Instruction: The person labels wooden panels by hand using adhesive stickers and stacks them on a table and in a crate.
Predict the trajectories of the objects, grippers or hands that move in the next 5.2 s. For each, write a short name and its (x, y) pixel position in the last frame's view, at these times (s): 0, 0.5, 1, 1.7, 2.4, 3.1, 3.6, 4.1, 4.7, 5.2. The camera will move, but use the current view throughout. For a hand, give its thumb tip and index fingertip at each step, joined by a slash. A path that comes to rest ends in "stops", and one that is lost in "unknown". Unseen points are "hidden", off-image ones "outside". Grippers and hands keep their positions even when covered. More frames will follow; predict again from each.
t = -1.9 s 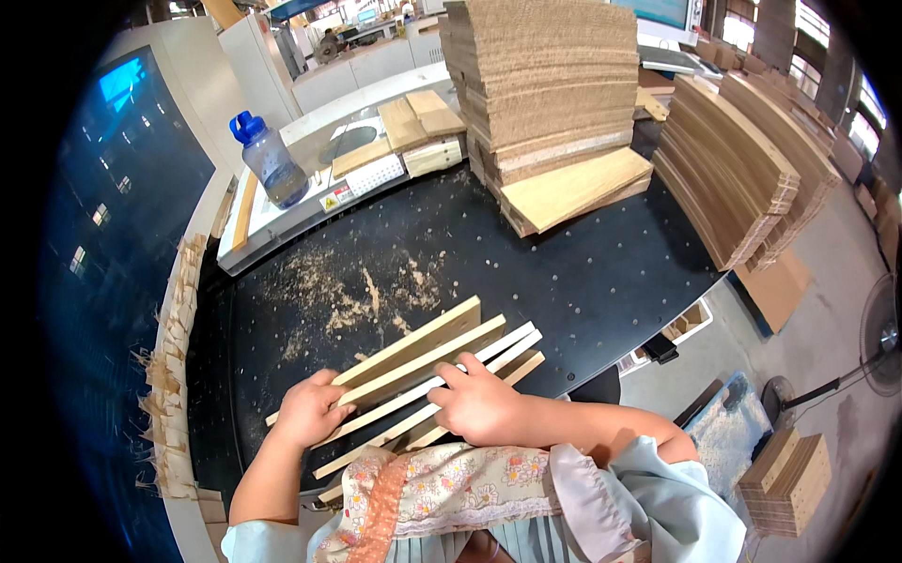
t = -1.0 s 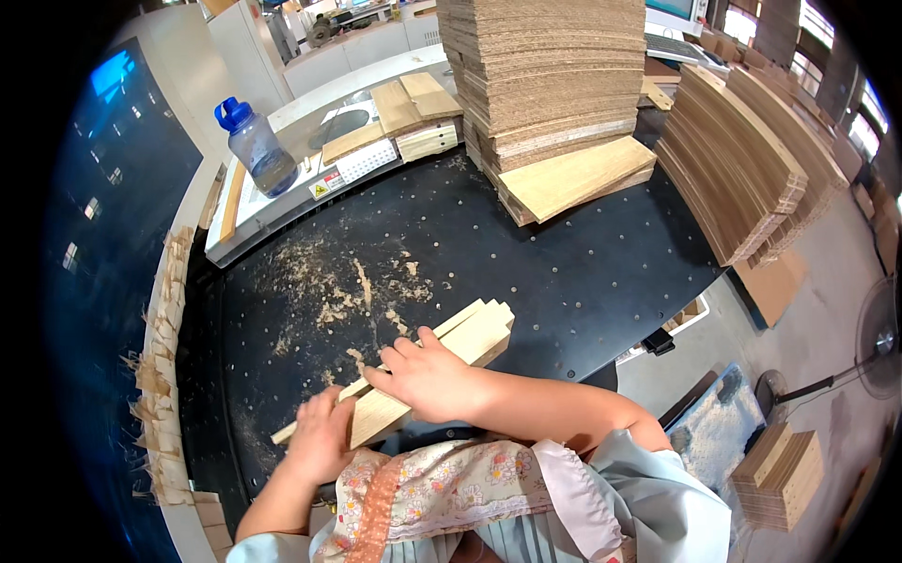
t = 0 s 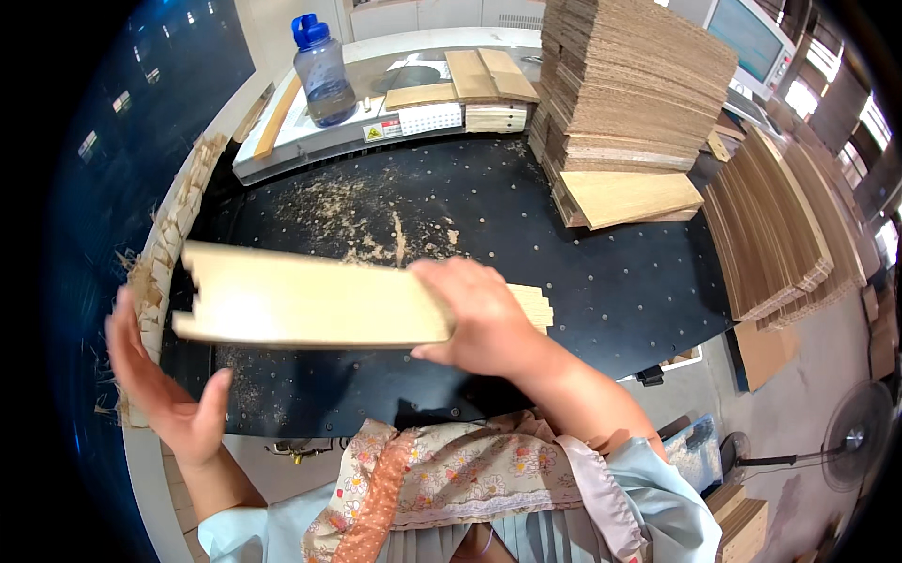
bundle of drilled wooden panels: (374, 303) (395, 221) (389, 187) (419, 181) (500, 305) (571, 207) (422, 194) (429, 193) (637, 212) (804, 251)
left hand: (235, 372)/(146, 298) (418, 320)/(397, 257) (430, 304)/(404, 234) (261, 227)/(285, 149) (433, 363)/(433, 275) (474, 318)/(464, 232) (464, 305)/(436, 230) (467, 301)/(439, 242) (655, 236)/(644, 221) (802, 241)/(788, 246)
right hand: (425, 350)/(417, 269) (438, 332)/(453, 231) (444, 326)/(460, 236) (514, 274)/(561, 180) (541, 337)/(535, 270) (545, 276)/(531, 228) (485, 304)/(494, 228) (491, 314)/(503, 244) (658, 379)/(659, 335) (817, 349)/(806, 326)

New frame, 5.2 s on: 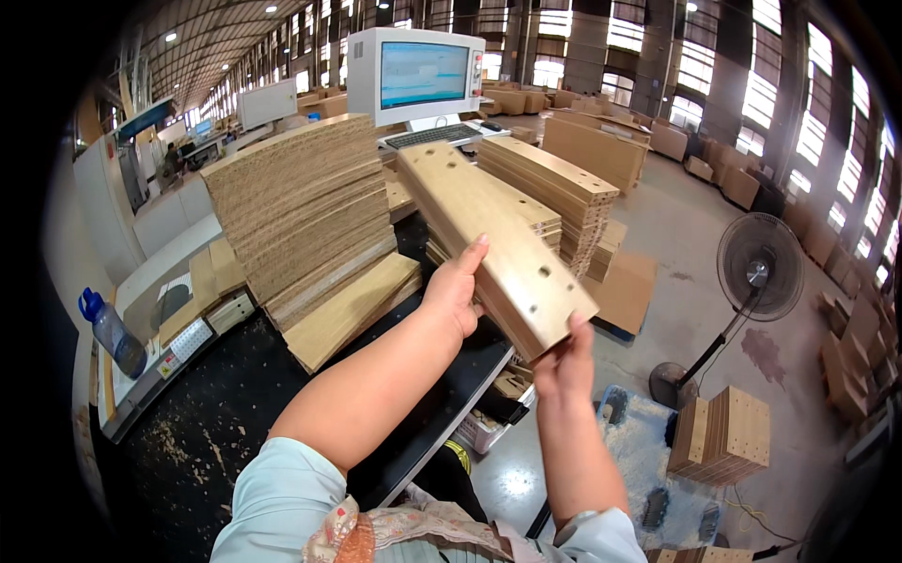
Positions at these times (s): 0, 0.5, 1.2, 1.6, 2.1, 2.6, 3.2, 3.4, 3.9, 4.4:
bundle of drilled wooden panels: (493, 246) (499, 175) (486, 171) (491, 173) (491, 173) (491, 173) hidden hidden hidden hidden
left hand: (481, 242)/(485, 251) (448, 448)/(446, 404) (447, 448)/(445, 404) (448, 448)/(446, 404) (446, 448)/(445, 405) (447, 447)/(447, 405) (331, 388)/(366, 382) (233, 412)/(243, 403) (253, 492)/(263, 503) outside
right hand: (575, 313)/(558, 298) (573, 180)/(566, 181) (562, 167)/(559, 179) (577, 174)/(595, 177) (522, 236)/(581, 219) (530, 234)/(579, 211) (381, 361)/(378, 349) (374, 419)/(368, 400) (378, 423)/(374, 410) (385, 410)/(382, 399)

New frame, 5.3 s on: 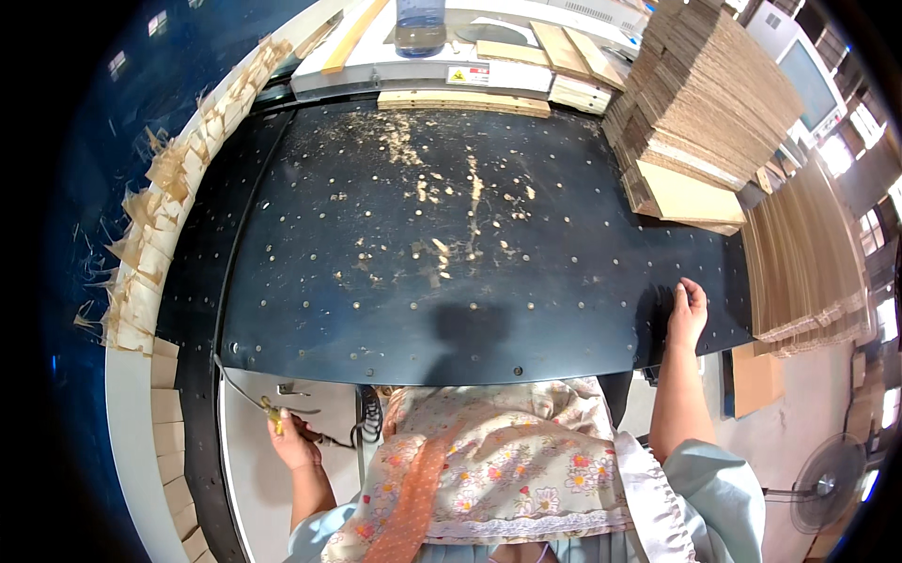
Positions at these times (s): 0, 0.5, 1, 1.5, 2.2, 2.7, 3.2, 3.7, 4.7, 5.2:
air blow gun with coiled hose: (272, 415) (457, 412) (388, 426) (287, 411) (537, 378) (272, 352) (457, 329) (424, 376) (274, 481) (268, 401)
left hand: (288, 410)/(287, 411) (461, 430)/(450, 405) (377, 438)/(359, 421) (299, 426)/(276, 414) (512, 395)/(491, 373) (275, 367)/(255, 357) (441, 347)/(417, 331) (407, 396)/(389, 378) (285, 487)/(274, 484) (284, 415)/(272, 407)
right hand: (677, 286)/(677, 282) (649, 289)/(654, 282) stops

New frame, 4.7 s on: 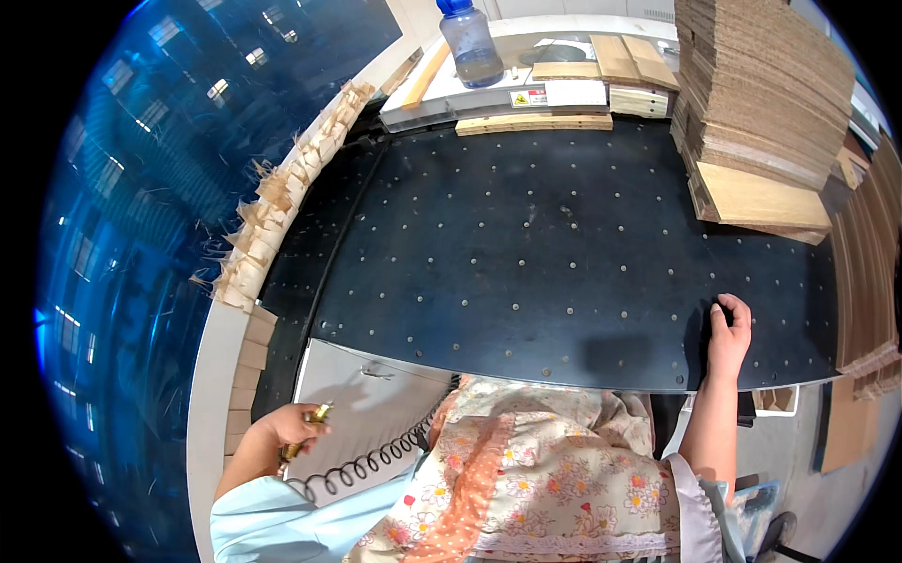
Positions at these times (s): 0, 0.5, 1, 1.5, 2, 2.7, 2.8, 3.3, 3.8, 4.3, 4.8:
air blow gun with coiled hose: (317, 415) (334, 358) (458, 407) (403, 398) (349, 381) (368, 369) (368, 369) hidden hidden hidden hidden
pair of drilled wooden panels: (534, 124) (534, 124) (534, 124) (534, 124) (534, 124) (534, 124) (534, 124) (534, 124) (540, 135) (573, 235) (576, 245)
left hand: (332, 434)/(326, 431) (353, 380)/(346, 373) (446, 428)/(448, 417) (417, 415)/(419, 406) (368, 381)/(363, 377) (398, 427)/(405, 423) (393, 406)/(409, 406) (462, 148)/(442, 144) (462, 151)/(460, 145) (462, 238)/(460, 221) (681, 176)/(673, 158)
right hand: (716, 309)/(720, 301) (717, 309)/(721, 301) (735, 311)/(739, 304) (731, 326)/(740, 312) (723, 303)/(728, 293) (707, 289)/(712, 279) (690, 275)/(695, 264) (637, 219)/(655, 193) (603, 166)/(622, 144) (653, 293)/(675, 256) (722, 225)/(720, 230)

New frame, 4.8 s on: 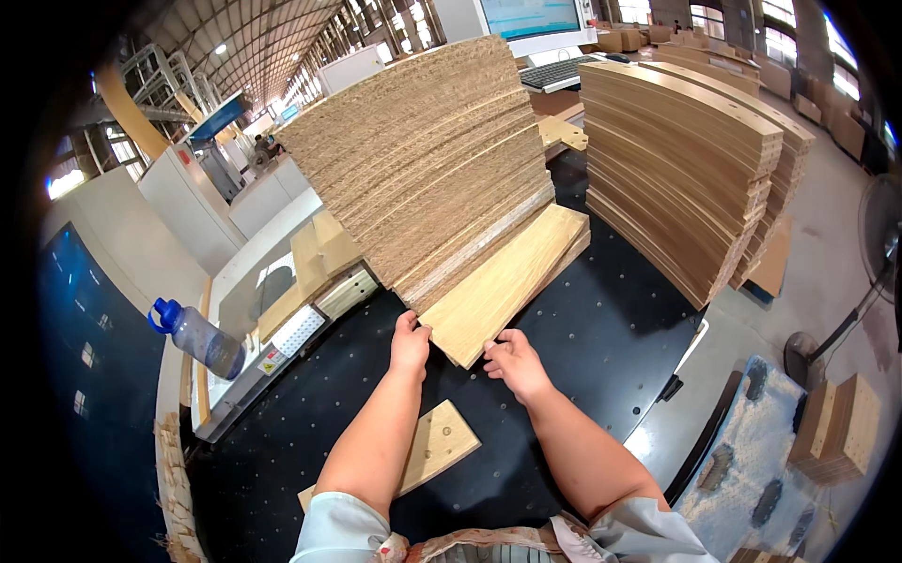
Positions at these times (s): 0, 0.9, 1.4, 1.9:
plain wooden panel: (505, 281) (528, 296) (402, 344) (335, 463)
plain wooden panel: (507, 290) (528, 302) (389, 340) (313, 484)
left hand: (426, 327)/(411, 313) (479, 361)/(461, 352) (459, 429)/(440, 368) (330, 553)/(365, 481)
right hand: (485, 343)/(492, 339) (511, 335)/(525, 319) (450, 482)/(469, 416) (456, 545)/(412, 485)

